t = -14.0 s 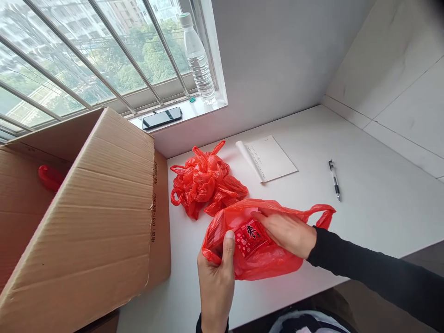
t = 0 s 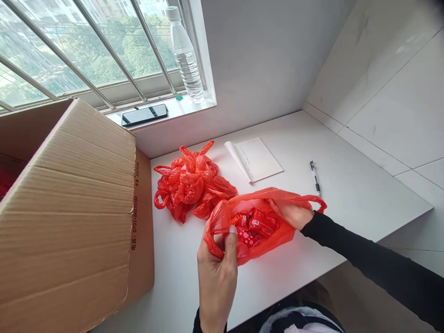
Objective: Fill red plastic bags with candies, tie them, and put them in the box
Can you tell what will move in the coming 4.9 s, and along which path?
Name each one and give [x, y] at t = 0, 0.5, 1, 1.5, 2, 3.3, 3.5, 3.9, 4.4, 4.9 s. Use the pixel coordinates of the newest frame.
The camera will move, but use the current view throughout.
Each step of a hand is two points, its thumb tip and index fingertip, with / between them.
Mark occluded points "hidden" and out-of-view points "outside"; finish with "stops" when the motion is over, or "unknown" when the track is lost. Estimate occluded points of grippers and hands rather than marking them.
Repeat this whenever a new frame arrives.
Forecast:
red plastic bag of candies: [257, 225] [257, 227] [259, 226] [260, 224] [283, 247] [246, 254] [254, 248] [264, 246] [255, 240] [252, 240]
left hand: [238, 229]/[233, 247] [235, 226]/[231, 250] [232, 227]/[230, 247] [213, 239]/[209, 241] [200, 264]/[197, 259] [236, 218]/[242, 228] [253, 238]/[248, 240] [230, 232]/[248, 211] [218, 251]/[219, 223] [224, 254]/[224, 280]
right hand: [270, 203]/[266, 209] [262, 215]/[260, 210] [266, 219]/[251, 216] [321, 213]/[312, 200] [364, 205]/[349, 203] [262, 253]/[249, 243] [250, 222]/[231, 206] [247, 223]/[236, 225] [262, 197]/[263, 202] [261, 186]/[261, 190]

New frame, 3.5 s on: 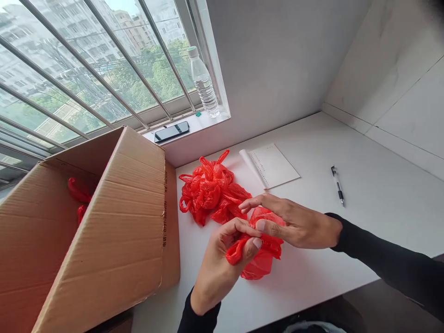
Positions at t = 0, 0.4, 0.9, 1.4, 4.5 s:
red plastic bag of candies: [262, 250] [273, 249] [266, 243] [264, 243] [29, 294]
left hand: [262, 241]/[258, 242] [243, 234]/[258, 217] [234, 251]/[234, 226] [239, 254]/[239, 276] [11, 269]/[16, 278]
right hand: [258, 227]/[243, 212] [258, 228]/[249, 229] [273, 205]/[275, 209] [272, 194]/[272, 198] unknown

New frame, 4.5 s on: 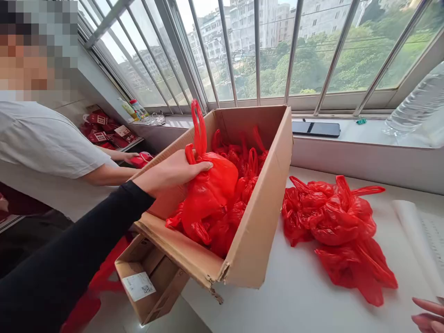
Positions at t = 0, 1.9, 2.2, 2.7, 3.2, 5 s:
red plastic bag of candies: [343, 220] [390, 221] outside outside outside outside
knotted red plastic bag: [357, 265] [357, 265] [441, 269] outside stops
left hand: [211, 165]/[208, 173] [420, 307]/[416, 271] outside outside outside/[428, 332] outside

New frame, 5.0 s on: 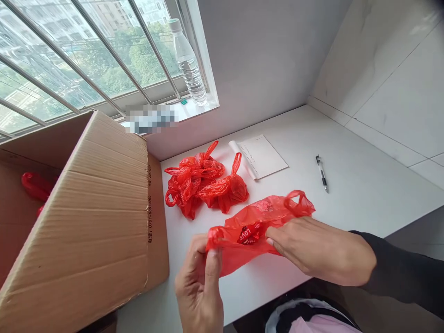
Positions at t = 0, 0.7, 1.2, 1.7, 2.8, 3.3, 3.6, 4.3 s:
red plastic bag of candies: [251, 236] [256, 234] [254, 232] [258, 229] [261, 229] [256, 229] [258, 227] [260, 228]
left hand: [217, 245]/[224, 246] [226, 244]/[212, 222] [227, 238]/[215, 217] [229, 241]/[216, 218] [237, 241]/[220, 217] [230, 238]/[214, 216] [236, 236]/[217, 213] [237, 235]/[218, 215]
right hand: [280, 240]/[283, 251] [267, 221]/[259, 222] [259, 222]/[251, 221] [256, 245]/[246, 241] [265, 248]/[252, 237] [267, 228]/[269, 232] unknown

